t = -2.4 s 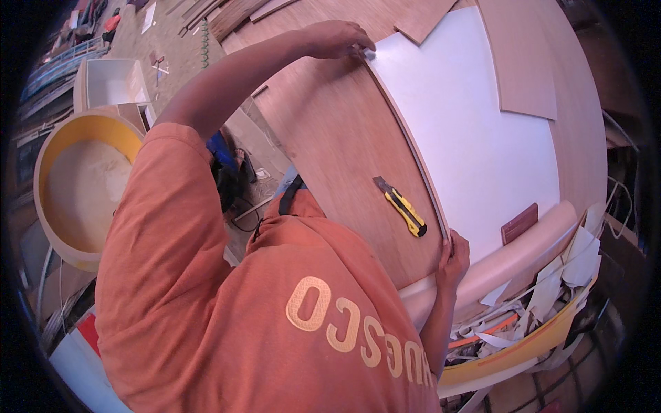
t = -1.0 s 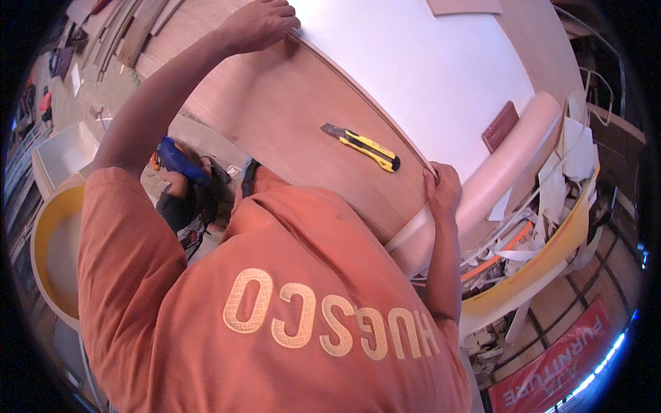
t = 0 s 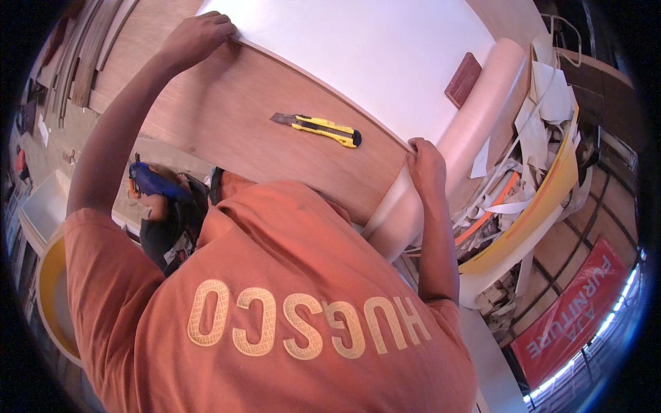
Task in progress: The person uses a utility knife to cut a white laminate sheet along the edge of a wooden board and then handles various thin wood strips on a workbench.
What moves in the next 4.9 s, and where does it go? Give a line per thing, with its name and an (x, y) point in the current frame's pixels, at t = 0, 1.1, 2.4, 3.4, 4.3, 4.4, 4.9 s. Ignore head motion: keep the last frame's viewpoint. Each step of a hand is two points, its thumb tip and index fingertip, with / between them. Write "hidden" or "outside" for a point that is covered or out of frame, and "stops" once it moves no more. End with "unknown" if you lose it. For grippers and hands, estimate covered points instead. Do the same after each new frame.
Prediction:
yellow and black utility knife: (318, 129) (324, 124) (217, 26) (250, 38) (284, 57) (287, 58) (332, 85)
thin wood strip: (326, 86) (301, 69) (220, 37) (244, 42) (276, 58) (277, 59) (310, 78)
left hand: (222, 34)/(226, 30) (219, 20)/(172, 26) (202, 33)/(194, 32) (199, 16)/(181, 11) outside outside (309, 20)/(313, 4)
right hand: (412, 154)/(412, 142) (337, 137)/(342, 123) (239, 35)/(243, 29) (275, 45)/(280, 43) (308, 66)/(311, 62) (312, 71)/(315, 68) (354, 95)/(356, 92)

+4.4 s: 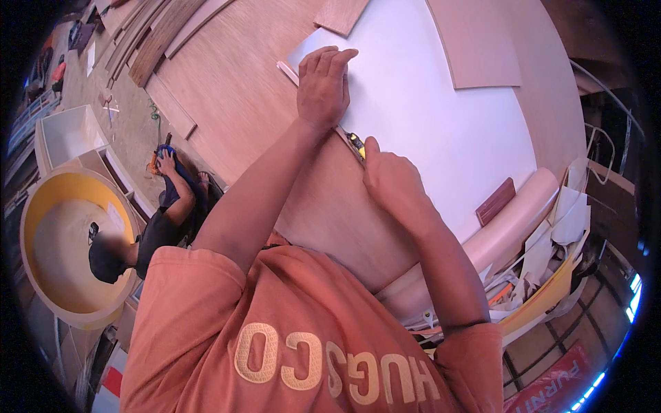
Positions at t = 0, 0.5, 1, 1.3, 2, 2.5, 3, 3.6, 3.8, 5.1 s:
yellow and black utility knife: (357, 146) (387, 184) (408, 220) (408, 218) (420, 240) (430, 258) (435, 263) (437, 266) (437, 266) (410, 265)
thin wood strip: (348, 142) (371, 172) (370, 174) (370, 170) (365, 167) (365, 169) (365, 168) (366, 169) (365, 167) (375, 177)
left hand: (342, 66)/(354, 51) (390, 113)/(400, 100) (394, 119)/(395, 104) (428, 176)/(437, 168) (429, 207)/(436, 183) (424, 206)/(435, 181) (425, 204)/(434, 179) (424, 201)/(433, 179) (422, 198)/(432, 177) (405, 236)/(420, 234)
right hand: (374, 164)/(377, 160) (402, 197)/(403, 193) (421, 234)/(422, 231) (421, 231)/(422, 228) (432, 256)/(433, 251) (441, 271)/(442, 266) (446, 278)/(447, 271) (447, 279)/(447, 275) (447, 279)/(447, 274) (397, 273)/(413, 269)

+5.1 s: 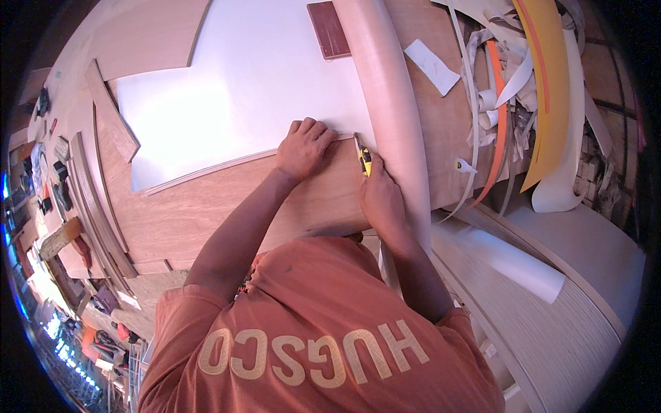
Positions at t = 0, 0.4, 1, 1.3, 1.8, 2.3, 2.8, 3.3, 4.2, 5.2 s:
yellow and black utility knife: (365, 159) (361, 156) (370, 161) (378, 187) (327, 186) (265, 186) stops
thin wood strip: (240, 160) (239, 160) (230, 160) (210, 190) (119, 245) (61, 229) (87, 223) (93, 224) stops
left hand: (328, 148)/(333, 133) (325, 147)/(331, 136) (333, 141)/(333, 133) (333, 192)/(336, 179) (194, 242)/(195, 238) (96, 268)/(85, 270) (103, 255)/(97, 252) (105, 251)/(98, 250) (131, 252)/(121, 246) (132, 252)/(116, 248)
right hand: (365, 177)/(377, 156) (364, 173)/(373, 156) (374, 181)/(383, 162) (364, 170)/(364, 152) (205, 214)/(210, 196) (136, 270)/(139, 257) (156, 259)/(156, 243) (134, 248)/(144, 249) stops

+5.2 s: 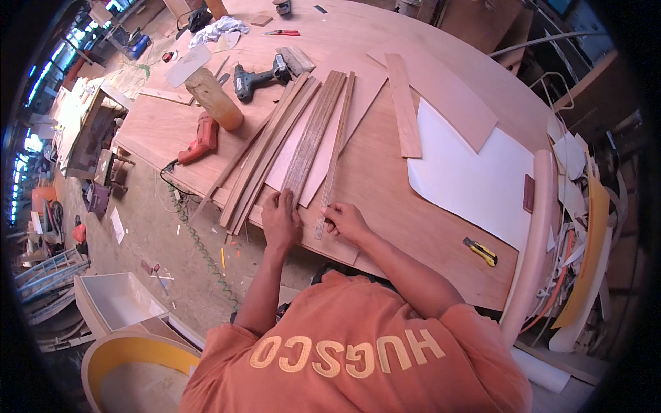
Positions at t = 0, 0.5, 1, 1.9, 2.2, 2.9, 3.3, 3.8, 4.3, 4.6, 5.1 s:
thin wood strip: (338, 145) (342, 146) (380, 144) (437, 158) (432, 176) (459, 219) (464, 198) (448, 203) (443, 213) stops
thin wood strip: (341, 139) (345, 140) (334, 137) (377, 169) stops
left hand: (296, 211)/(286, 190) (325, 207)/(327, 218) (307, 209)/(310, 218) (372, 213)/(363, 197) (464, 211)/(453, 201) (463, 240)/(463, 240) (473, 205)/(479, 198) (390, 184)/(393, 180) stops
right hand: (321, 208)/(324, 218) (326, 206)/(328, 215) (393, 203)/(394, 206) (452, 248)/(459, 246) (481, 263)/(488, 256) (509, 248)/(511, 230) (512, 246)/(509, 238) (511, 240)/(508, 232) (502, 240)/(498, 233) stops

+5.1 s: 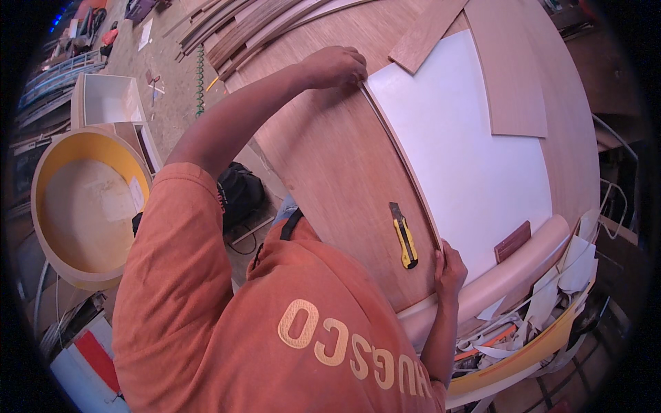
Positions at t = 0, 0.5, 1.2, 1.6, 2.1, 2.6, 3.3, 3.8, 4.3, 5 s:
thin wood strip: (406, 161) (407, 163) (406, 164) (407, 163) (407, 164) (411, 176) (413, 178) (415, 184) (418, 185) (414, 179)
left hand: (354, 80)/(362, 77) (358, 78)/(362, 77) (356, 78)/(360, 79) (357, 79)/(364, 77) (354, 78)/(361, 78) (351, 74)/(355, 71) (349, 71)/(354, 67) (347, 67)/(354, 63) (351, 69)/(356, 68) (375, 89)/(358, 63)
right hand: (441, 251)/(444, 240) (441, 253)/(444, 243) (440, 251)/(442, 240) (440, 250)/(443, 238) (439, 249)/(443, 240) (443, 263)/(448, 256) (447, 274)/(451, 265) (452, 286)/(458, 274) (449, 280)/(453, 274) (405, 253)/(416, 242)

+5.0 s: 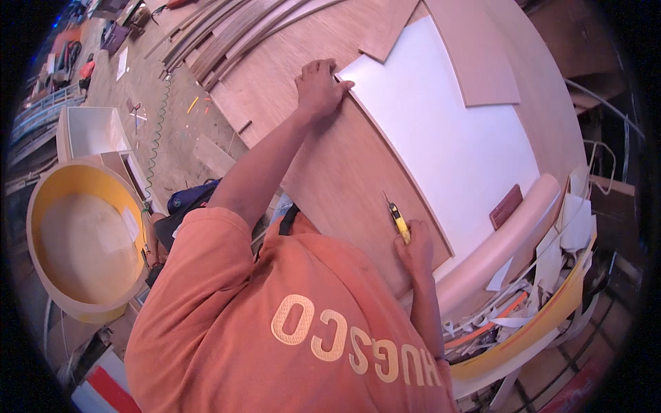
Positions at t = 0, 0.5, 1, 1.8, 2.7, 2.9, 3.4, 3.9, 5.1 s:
yellow and black utility knife: (399, 221) (378, 98) (359, 92) (357, 90) (375, 113) (390, 133) (402, 151) (410, 164) (447, 228)
thin wood strip: (401, 161) (373, 122) (367, 118) (358, 111) (376, 134) (386, 148) (397, 158) (401, 166) (405, 171)
left hand: (352, 83)/(333, 61) (364, 111)/(338, 86) unknown
right hand: (403, 235)/(412, 222) (383, 116)/(390, 111) (360, 115)/(371, 107) (362, 110)/(371, 104) (389, 133)/(391, 131) (402, 151)/(404, 149) (414, 171)/(414, 168) (421, 186)/(422, 182) (450, 244)/(453, 240)

